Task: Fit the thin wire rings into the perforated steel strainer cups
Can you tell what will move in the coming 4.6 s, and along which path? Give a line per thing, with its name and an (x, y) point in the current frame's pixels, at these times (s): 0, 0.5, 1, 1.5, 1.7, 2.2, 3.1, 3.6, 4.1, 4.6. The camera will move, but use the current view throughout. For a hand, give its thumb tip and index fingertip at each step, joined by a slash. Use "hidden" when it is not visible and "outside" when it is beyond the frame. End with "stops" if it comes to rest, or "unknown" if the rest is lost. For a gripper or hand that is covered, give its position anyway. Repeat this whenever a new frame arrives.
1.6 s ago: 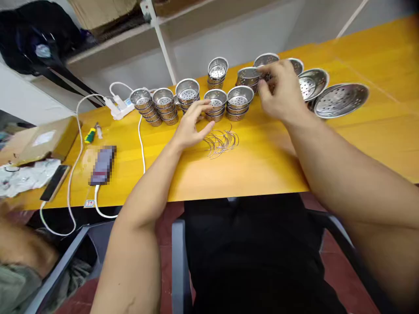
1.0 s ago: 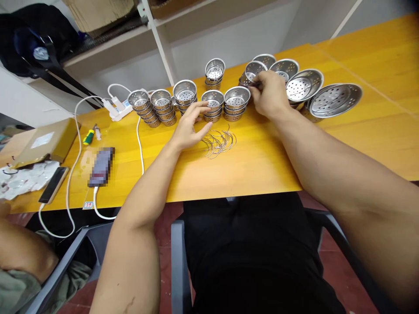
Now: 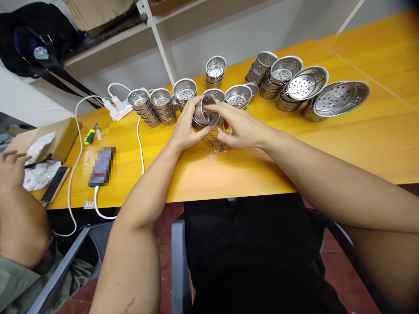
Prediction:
perforated steel strainer cup: (208, 110) (207, 111) (207, 111) (202, 110) (202, 110) (256, 61) (256, 111) stops
left hand: (212, 130)/(207, 94) (213, 128)/(211, 96) (213, 130)/(210, 97) (210, 126)/(199, 96) (211, 127)/(200, 97) (214, 134)/(205, 96) (211, 131)/(205, 99) (211, 131)/(205, 100) (215, 133)/(213, 107) (215, 133)/(209, 106)
right hand: (215, 135)/(199, 112) (210, 120)/(211, 115) (215, 120)/(218, 120) (216, 150)/(217, 142) (214, 125)/(223, 122) (247, 82)/(260, 86) (249, 93)/(249, 97) (237, 100)/(228, 100) (212, 133)/(202, 132) (205, 125)/(217, 125)

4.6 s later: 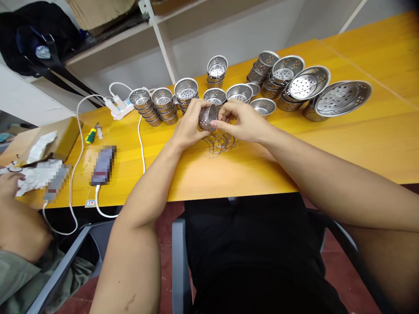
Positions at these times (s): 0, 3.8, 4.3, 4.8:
perforated steel strainer cup: (208, 118) (265, 103) stops
perforated steel strainer cup: (255, 89) (257, 85) (237, 39) (208, 110)
left hand: (216, 132)/(210, 106) (207, 123)/(212, 108) (207, 122)/(204, 93) (214, 126)/(208, 94)
right hand: (206, 125)/(218, 124) (248, 70)/(250, 91) (252, 58)/(247, 44) (214, 120)/(202, 112)

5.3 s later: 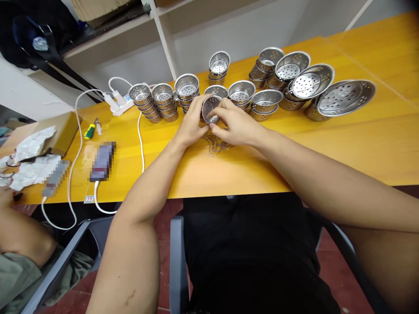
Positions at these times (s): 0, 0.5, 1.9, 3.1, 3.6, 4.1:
perforated steel strainer cup: (211, 110) (211, 111) (207, 105) (286, 70) hidden hidden
left hand: (216, 123)/(213, 96) (217, 124)/(211, 98) (212, 124)/(201, 90) (214, 122)/(209, 94) (214, 120)/(213, 102) (213, 120)/(214, 108)
right hand: (207, 127)/(202, 119) (207, 117)/(213, 113) (233, 131)/(235, 126) (280, 86)/(276, 85) unknown

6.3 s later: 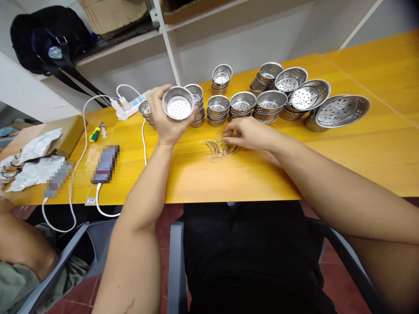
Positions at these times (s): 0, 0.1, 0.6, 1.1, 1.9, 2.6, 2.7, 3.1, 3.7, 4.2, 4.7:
perforated steel strainer cup: (178, 104) (199, 114) (208, 117) (205, 118) (205, 119) (213, 122) stops
thin curved wire ring: hidden hidden hidden (223, 138) (223, 124) (221, 112) (222, 112) (221, 112) (223, 123) stops
left hand: (194, 109)/(166, 86) (212, 123)/(191, 94) (217, 128)/(205, 102) (218, 130)/(206, 106) (216, 129)/(205, 104) (220, 136)/(210, 106) (223, 140)/(213, 106) (227, 140)/(216, 109) (223, 140)/(216, 112) stops
right hand: (222, 140)/(222, 137) (221, 141)/(221, 140) (224, 139)/(220, 141) (226, 139)/(222, 140) (221, 128)/(226, 127) (219, 117)/(222, 119) (220, 116)/(223, 118) (220, 116)/(221, 116) (221, 133)/(226, 126) (216, 133)/(226, 126) (215, 135)/(225, 129)

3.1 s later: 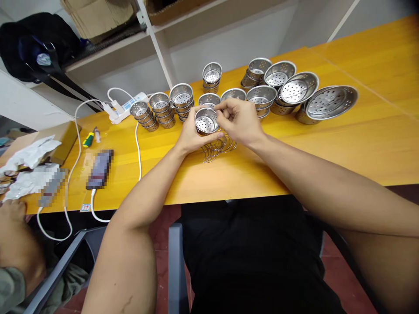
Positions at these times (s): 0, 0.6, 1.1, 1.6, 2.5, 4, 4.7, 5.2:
perforated steel strainer cup: (207, 121) (202, 123) (203, 124) (204, 123) (200, 121) (205, 126) (253, 136) (255, 134)
thin curved wire ring: (211, 111) (211, 122) (211, 122) (212, 122) (211, 118) hidden hidden hidden
left hand: (219, 139)/(206, 108) (215, 139)/(206, 111) (218, 135)/(209, 111) (217, 136)/(209, 112) (212, 132)/(202, 106) (215, 141)/(207, 103) (209, 131)/(212, 126) (143, 103)/(118, 99)
right hand: (210, 115)/(212, 115) (210, 132)/(215, 125) (205, 132)/(216, 125) (204, 134)/(216, 128) (213, 126)/(207, 123) (209, 139)/(200, 106) (251, 144)/(251, 131) (221, 135)/(217, 134)

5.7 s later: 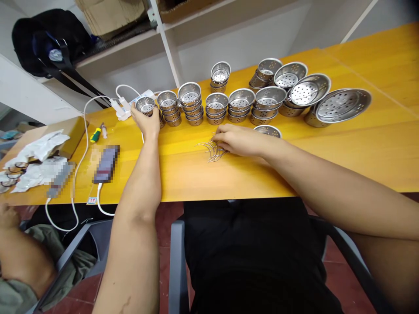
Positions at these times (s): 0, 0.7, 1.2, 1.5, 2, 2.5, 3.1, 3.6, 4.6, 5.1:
perforated steel strainer cup: (145, 106) (200, 114) (196, 111) (194, 111) (200, 112) (201, 116) (204, 118) (214, 121) stops
thin curved wire ring: hidden hidden (214, 137) (212, 130) (218, 116) (221, 109) (221, 106) (219, 111) (221, 121) (220, 121)
left hand: (153, 110)/(133, 101) (213, 124)/(196, 95) (210, 121)/(192, 92) (205, 124)/(188, 95) (206, 129)/(195, 97) (213, 131)/(199, 100) (213, 135)/(203, 104) (225, 141)/(213, 105) (221, 141)/(216, 111) (224, 137)/(217, 111)
right hand: (217, 143)/(212, 146) (216, 144)/(215, 150) (217, 139)/(216, 142) (215, 133)/(211, 134) (216, 122)/(217, 119) (222, 110)/(223, 114) (222, 110)/(223, 109) (219, 115)/(222, 117) (217, 133)/(223, 123) (213, 133)/(224, 124)

